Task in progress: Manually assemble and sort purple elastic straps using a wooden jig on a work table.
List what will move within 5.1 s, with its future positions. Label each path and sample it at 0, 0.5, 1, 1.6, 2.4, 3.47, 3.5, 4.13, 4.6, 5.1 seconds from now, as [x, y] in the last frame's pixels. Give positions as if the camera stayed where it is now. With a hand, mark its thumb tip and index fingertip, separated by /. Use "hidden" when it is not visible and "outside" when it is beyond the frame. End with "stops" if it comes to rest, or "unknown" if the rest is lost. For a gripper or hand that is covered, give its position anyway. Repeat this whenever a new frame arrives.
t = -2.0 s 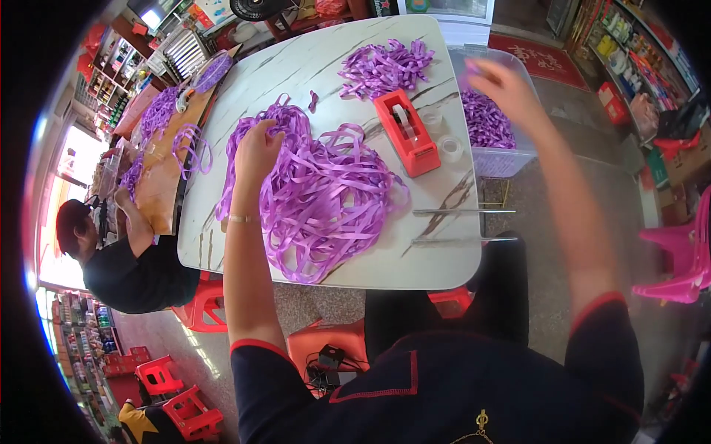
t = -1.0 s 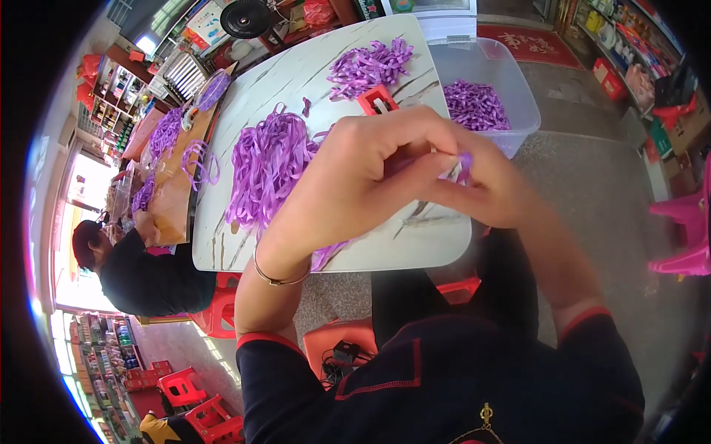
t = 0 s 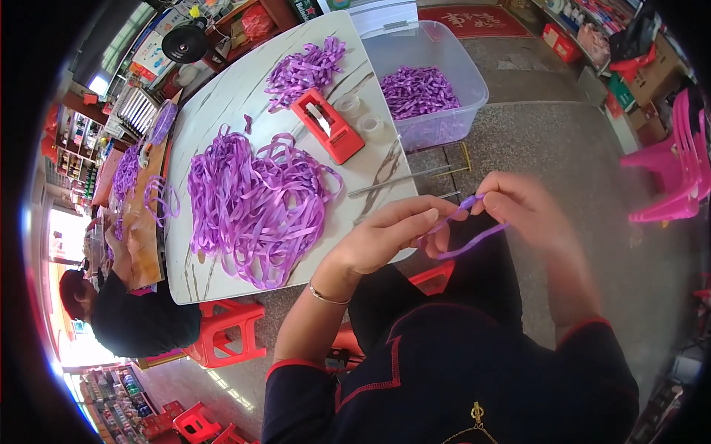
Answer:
purple elastic strap: [468, 206] [481, 203] [494, 179] [460, 230] [455, 243] [458, 208] [461, 201] [435, 180] [436, 184] [441, 212]
left hand: [433, 213]/[456, 213] [470, 213]/[477, 221] [483, 189]/[488, 196] [408, 179]/[413, 198] [418, 252]/[417, 265] [425, 212]/[425, 203] [418, 200]/[417, 187] [423, 166]/[422, 162] [430, 168]/[422, 166] [432, 170]/[422, 167]
right hand: [486, 200]/[479, 210] [494, 189]/[485, 176] [465, 227]/[460, 216] [505, 243]/[504, 236] [507, 224]/[507, 208] [477, 212]/[476, 218] [479, 206]/[478, 211] [441, 185]/[437, 190] [439, 186]/[434, 190] [447, 243]/[442, 242]

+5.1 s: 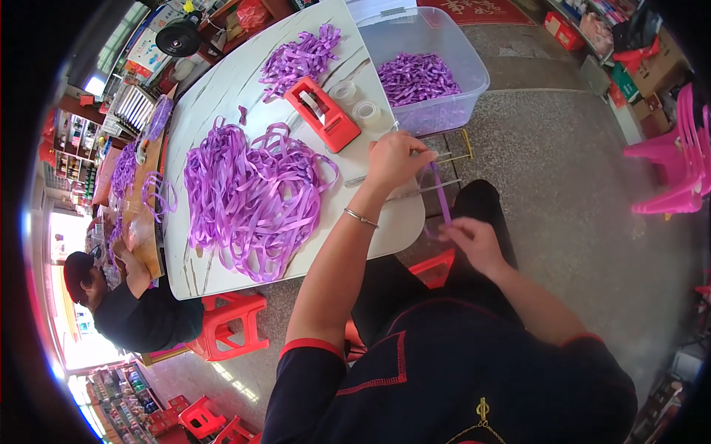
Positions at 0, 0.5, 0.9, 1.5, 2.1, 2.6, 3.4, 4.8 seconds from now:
purple elastic strap: [442, 200] [450, 236] [455, 240] [470, 245] [421, 111] [430, 163] [450, 209] [436, 177]
left hand: [433, 157]/[422, 153] [430, 152]/[417, 150] [430, 150]/[416, 148] [431, 150]/[418, 149] [422, 150]/[418, 153] [426, 154]/[420, 154] [419, 173]/[421, 159] [425, 160]/[423, 155]
right hand: [448, 232]/[443, 231] [472, 323]/[471, 317] [474, 334]/[473, 327] [505, 346]/[499, 333] [407, 34]/[392, 45] [416, 120]/[412, 131] [474, 266]/[465, 263] [438, 181]/[430, 179]

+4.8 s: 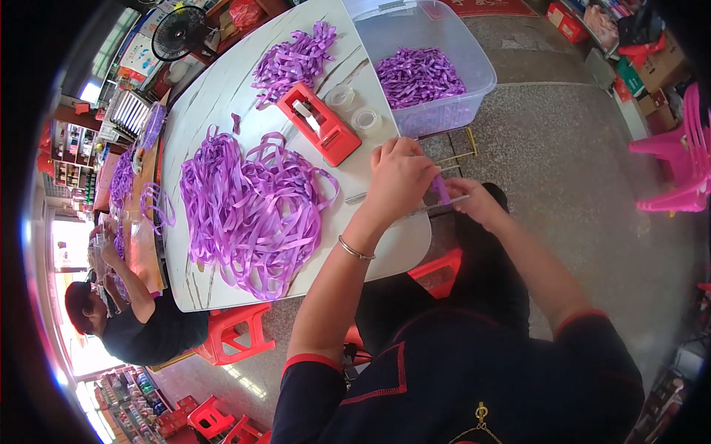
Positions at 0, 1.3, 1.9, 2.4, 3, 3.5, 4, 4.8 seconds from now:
purple elastic strap: [441, 189] [440, 189] [441, 187] [442, 192] [443, 192] [444, 213] [440, 193] [447, 198]
left hand: [430, 172]/[427, 167] [431, 170]/[425, 166] [420, 211]/[453, 208] [433, 229]/[447, 206] [438, 231]/[448, 211] [437, 231]/[447, 212] [436, 231]/[447, 213] [437, 231]/[452, 207]
right hand: [443, 191]/[434, 188] [445, 208]/[444, 209] [447, 206]/[445, 210] [381, 115]/[386, 124] [315, 116]/[324, 122] [348, 150]/[357, 146] [404, 164]/[413, 168] [447, 187]/[455, 175]

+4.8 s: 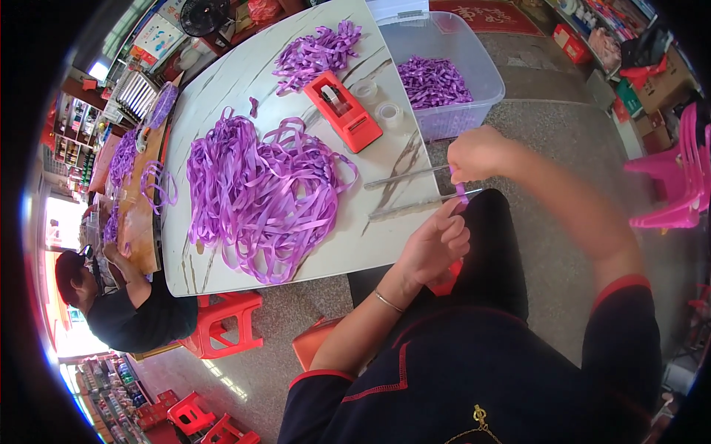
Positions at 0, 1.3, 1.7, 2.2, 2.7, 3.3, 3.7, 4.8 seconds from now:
purple elastic strap: [460, 191] [454, 186] [456, 184] [456, 185] [454, 184] [456, 184] [456, 184] [472, 181]
left hand: [452, 220]/[466, 198] [448, 221]/[463, 198] [449, 222]/[465, 197] [448, 222]/[465, 197] [449, 220]/[465, 199] [447, 223]/[464, 198] [448, 223]/[465, 198] [404, 228]/[422, 194]
right hand: [459, 182]/[467, 172] [449, 180]/[445, 185] [458, 175]/[454, 185] [464, 174]/[458, 184] [446, 186]/[441, 192] [463, 174]/[470, 184] [458, 180]/[460, 183] [477, 163]/[463, 171]

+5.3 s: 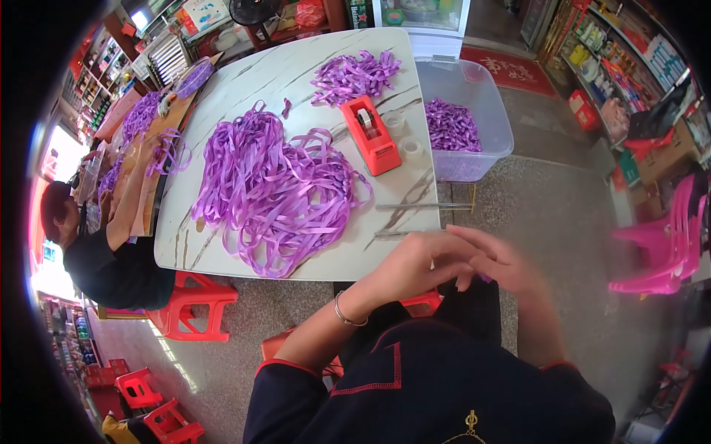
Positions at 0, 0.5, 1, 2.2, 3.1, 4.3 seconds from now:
purple elastic strap: [484, 274] [455, 245] [424, 186] hidden hidden hidden
purple elastic strap: hidden hidden hidden hidden [376, 182] [477, 243]
left hand: [464, 270]/[473, 251] [439, 249]/[443, 237] [402, 184]/[406, 175] [346, 163]/[353, 150] [359, 179]/[363, 165] [469, 264]/[476, 237]
right hand: [470, 259]/[454, 226] [452, 253]/[448, 244] [479, 225]/[474, 194] unknown

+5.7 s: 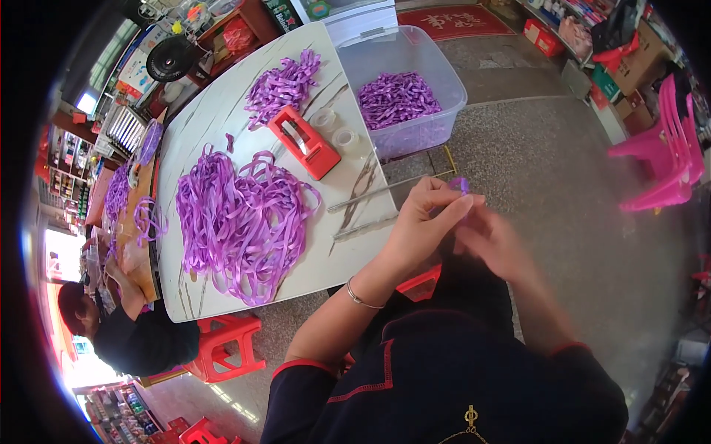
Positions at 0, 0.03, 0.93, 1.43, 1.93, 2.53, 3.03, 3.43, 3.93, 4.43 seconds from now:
purple elastic strap: [461, 189] [462, 191] [459, 227] [431, 254] [424, 263] [451, 210] [413, 189] [414, 197] [427, 236] [440, 259]
left hand: [463, 202]/[474, 200] [463, 200]/[475, 200] [392, 241]/[402, 256] [418, 252]/[424, 269] [419, 259]/[418, 274] [396, 182]/[397, 173] [402, 175]/[401, 170] [405, 178]/[400, 177] [407, 177]/[399, 174] [405, 173]/[394, 170]
right hand: [462, 226]/[455, 216] [458, 233]/[450, 227] [527, 213]/[524, 201] [457, 250]/[453, 218] [434, 259]/[436, 261] [455, 190]/[450, 198] [418, 194]/[410, 200] [416, 198]/[408, 202] [453, 289]/[447, 292] [465, 339]/[461, 336]

